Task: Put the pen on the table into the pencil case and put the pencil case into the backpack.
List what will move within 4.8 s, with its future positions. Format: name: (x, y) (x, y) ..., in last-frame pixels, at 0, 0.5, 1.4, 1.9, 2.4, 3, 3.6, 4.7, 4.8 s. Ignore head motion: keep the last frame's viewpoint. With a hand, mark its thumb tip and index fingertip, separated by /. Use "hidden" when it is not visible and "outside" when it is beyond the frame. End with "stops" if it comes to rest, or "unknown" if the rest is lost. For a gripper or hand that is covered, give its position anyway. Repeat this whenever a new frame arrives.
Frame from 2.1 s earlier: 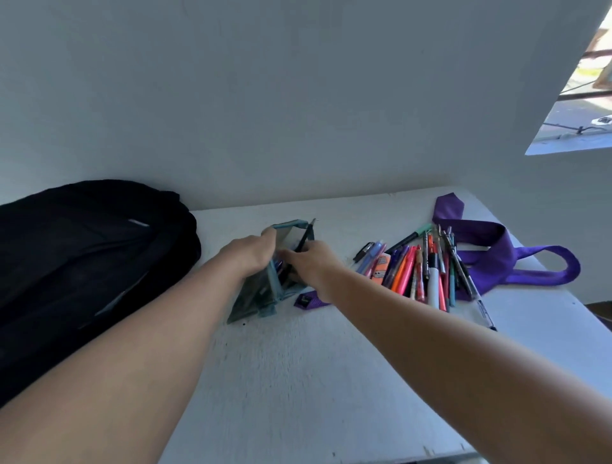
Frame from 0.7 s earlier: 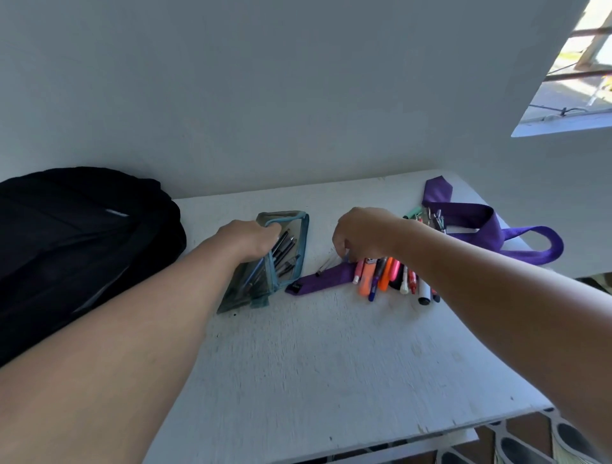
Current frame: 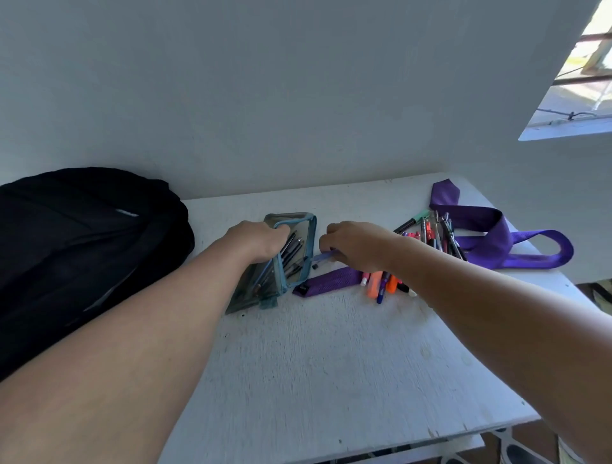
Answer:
translucent mesh pencil case with teal trim: (274, 262) (270, 262) (272, 246) (309, 264) (308, 264) (301, 265) (309, 258) stops
lavender pen and clear pen bunch: (325, 257) (306, 223) (277, 248) (302, 257) (326, 267) stops
orange highlighter: (375, 280) (375, 280) (375, 280) (375, 280) (368, 286) (290, 282) (315, 274) (294, 271) (294, 271)
pink pen with white tip: (365, 276) (365, 276) (365, 276) (365, 276) (365, 276) (375, 267) (382, 259) (367, 261) (365, 260)
left hand: (280, 226)/(259, 231) (274, 220)/(259, 232) (256, 218)/(259, 240) (317, 243)/(306, 249) (316, 237)/(299, 239) (313, 228)/(300, 248) (307, 221)/(298, 251) (308, 222)/(286, 239) (309, 224)/(286, 242)
right hand: (330, 253)/(328, 252) (314, 207)/(316, 211) (311, 219)/(308, 221) (378, 228)/(383, 229) (372, 247)/(384, 237) (328, 238)/(341, 240) (372, 262)/(393, 249) (369, 259)/(354, 256) (366, 258)/(355, 252)

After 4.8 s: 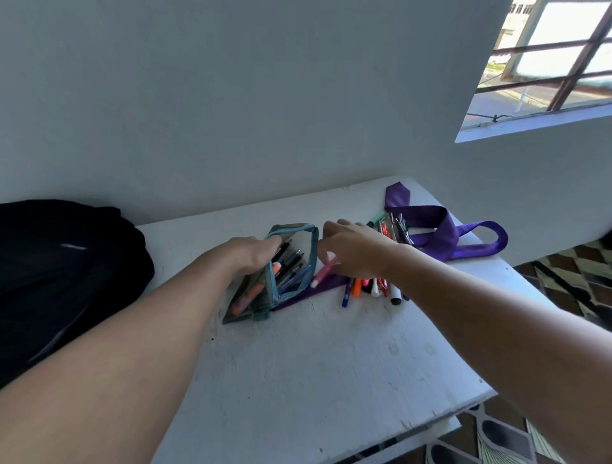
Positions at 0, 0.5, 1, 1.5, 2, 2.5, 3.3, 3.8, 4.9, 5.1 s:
translucent mesh pencil case with teal trim: (274, 274) (273, 273) (272, 272) (276, 266) (290, 265) stops
lavender pen and clear pen bunch: (293, 278) (293, 280) (292, 279) (296, 277) (310, 274) (310, 274) (310, 274) (310, 275) hidden hidden
orange highlighter: (254, 290) (255, 291) (259, 286) (265, 280) (277, 274) (276, 277) (268, 291) hidden hidden hidden
pink pen with white tip: (324, 270) (361, 217) (320, 207) (295, 260) (306, 257) (307, 258) (309, 264) (305, 269) (306, 265) (308, 264)
mint green and black marker: (376, 220) (376, 220) (376, 220) (376, 220) (355, 233) (333, 211) (276, 283) (272, 289) stops
blue pen and purple pen bunch: (348, 288) (348, 288) (348, 288) (348, 288) (348, 288) (348, 288) (348, 288) (356, 274) (357, 238) (361, 219)
left hand: (271, 238)/(251, 258) (273, 242)/(257, 279) (267, 229)/(253, 249) (279, 220)/(263, 238) (291, 225)/(275, 241) (291, 226)/(273, 256) (300, 231)/(277, 242) (300, 237)/(280, 248) (308, 235)/(283, 246) (303, 232)/(280, 246)
right hand: (330, 265)/(320, 260) (362, 215)/(360, 209) (316, 187)/(304, 203) (300, 219)/(312, 230) (366, 233)/(347, 230) (346, 189)/(365, 170) (356, 231)/(358, 234) (344, 256)/(373, 263) (361, 229)/(363, 228) (356, 217)/(353, 218)

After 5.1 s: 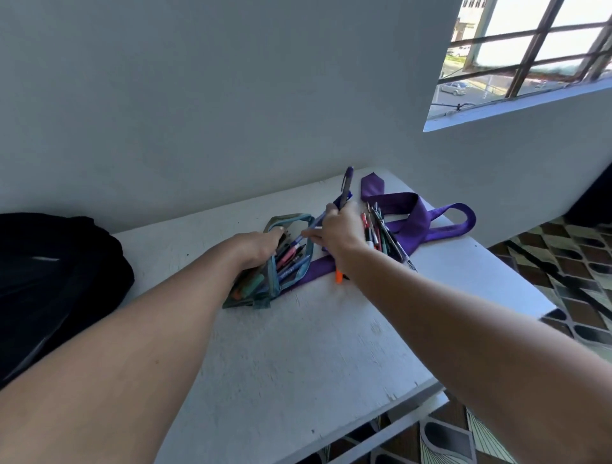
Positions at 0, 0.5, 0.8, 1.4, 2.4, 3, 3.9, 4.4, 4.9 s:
translucent mesh pencil case with teal trim: (272, 262) (269, 263) (268, 262) (267, 259) (304, 257) (306, 257) (301, 268) (278, 264) (278, 268)
mint green and black marker: (255, 282) (253, 282) (255, 280) (259, 278) hidden hidden hidden (269, 281) (264, 286)
blue pen and purple pen bunch: (333, 207) (311, 222) (294, 242) (278, 239) hidden hidden (323, 249) hidden hidden
white marker with black cap: (373, 253) (373, 253) (373, 253) (373, 253) (389, 259) (396, 196) (328, 235) (298, 252) (289, 258)
neon orange and pink pen bunch: (340, 271) (340, 271) (340, 271) (340, 271) (340, 271) (340, 271) (340, 271) (340, 271) (347, 258)
left hand: (282, 226)/(261, 242) (275, 223)/(261, 245) (279, 219)/(263, 245) (262, 213)/(245, 238) (313, 240)/(305, 250) (314, 234)/(305, 247) (315, 228)/(281, 243) (262, 217)/(256, 240) (296, 237)/(271, 252)
right hand: (332, 208)/(330, 209) (311, 221)/(297, 225) (280, 242)/(280, 255) (298, 273)/(304, 232) (373, 238)/(384, 247) (366, 182)/(367, 191) (354, 227)/(360, 240) (311, 256)/(323, 269) (332, 240)/(350, 246)

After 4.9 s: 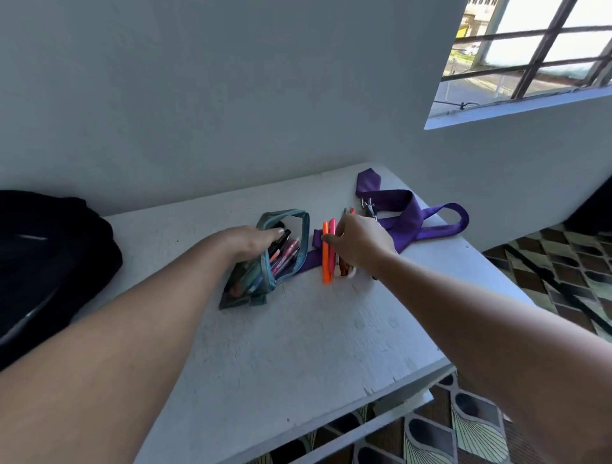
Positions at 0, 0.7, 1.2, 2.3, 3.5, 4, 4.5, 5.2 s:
neon orange and pink pen bunch: (328, 251) (327, 242) (298, 233) (265, 260) (273, 261) (262, 272) (273, 258) (275, 258)
red and beige pen bunch: (342, 261) (342, 261) (342, 261) (336, 256) (318, 215) (288, 245) (300, 226) (289, 263)
left hand: (287, 228)/(262, 243) (287, 229)/(263, 241) (276, 212)/(260, 228) (288, 222)/(260, 243) (281, 225)/(270, 249) (276, 219)/(270, 244) (267, 214)/(250, 229) (265, 208)/(242, 224)
right hand: (323, 234)/(341, 241) (329, 233)/(336, 246) (291, 228)/(290, 238) (335, 244)/(349, 243) (312, 214)/(301, 218) (279, 226)/(274, 246) (313, 212)/(315, 214) (302, 244)/(311, 229)

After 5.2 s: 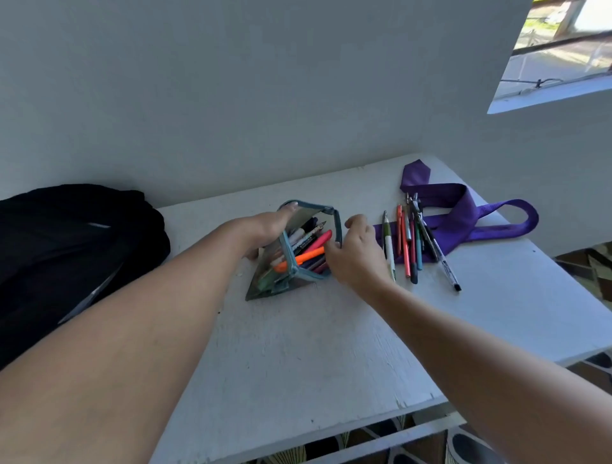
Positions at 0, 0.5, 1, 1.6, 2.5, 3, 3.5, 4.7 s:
translucent mesh pencil case with teal trim: (295, 252) (293, 252) (290, 236) (300, 255) (294, 257) (301, 257) (296, 259) (294, 259)
neon orange and pink pen bunch: (304, 255) (301, 251) (288, 231) (309, 244) (310, 246) (311, 244) (305, 254) (303, 258)
red and beige pen bunch: (317, 261) (318, 245) (303, 228) (323, 254) (325, 254) (326, 254) hidden hidden
small black eraser-like block: hidden hidden hidden (379, 279) (298, 249) (299, 247) hidden hidden
green-white pen and gray pen bunch: (388, 245) (388, 245) (388, 245) (388, 245) (388, 245) (384, 251) (319, 227) (315, 228)
left hand: (298, 203)/(277, 218) (297, 207)/(279, 222) (273, 228)/(275, 237) (304, 232)/(291, 247) (291, 219)/(279, 230) (300, 222)/(287, 235) (298, 220)/(289, 235) (299, 217)/(291, 229)
right hand: (337, 240)/(346, 225) (339, 247)/(342, 223) (330, 208)/(327, 209) (360, 265)/(371, 263) (314, 235)/(315, 240) (386, 241)/(399, 248) (321, 218)/(319, 232) (311, 229)/(331, 223)

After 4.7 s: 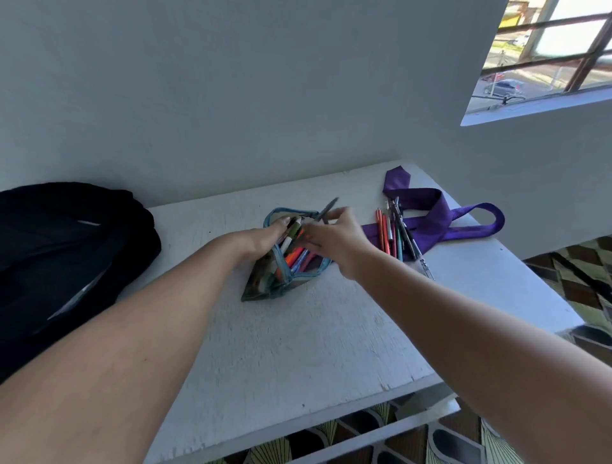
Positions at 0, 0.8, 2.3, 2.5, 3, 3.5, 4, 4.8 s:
translucent mesh pencil case with teal trim: (285, 256) (287, 255) (298, 252) (293, 249) (301, 251) (301, 250) (301, 250) (292, 250)
neon orange and pink pen bunch: (294, 255) (296, 247) (311, 240) (312, 240) (312, 241) (312, 241) (311, 242) (303, 247)
green-white pen and gray pen bunch: (308, 224) (285, 236) hidden hidden (286, 256) (286, 257) (287, 257) hidden
red-orange pencil bunch: (383, 232) (383, 232) (383, 232) (383, 232) (383, 232) (381, 235) (356, 181) (345, 201)
left hand: (290, 216)/(281, 228) (289, 215)/(273, 229) (301, 219)/(282, 234) (303, 206)/(290, 236) (304, 211)/(278, 225) (304, 211)/(277, 224) (309, 210)/(281, 223) (294, 221)/(284, 229)
right hand: (301, 228)/(320, 223) (336, 243)/(334, 236) (327, 247)/(316, 243) (312, 251)/(299, 249) (371, 216)/(376, 212) (379, 230)/(385, 225) (354, 178)/(346, 190) (312, 212)/(316, 212)

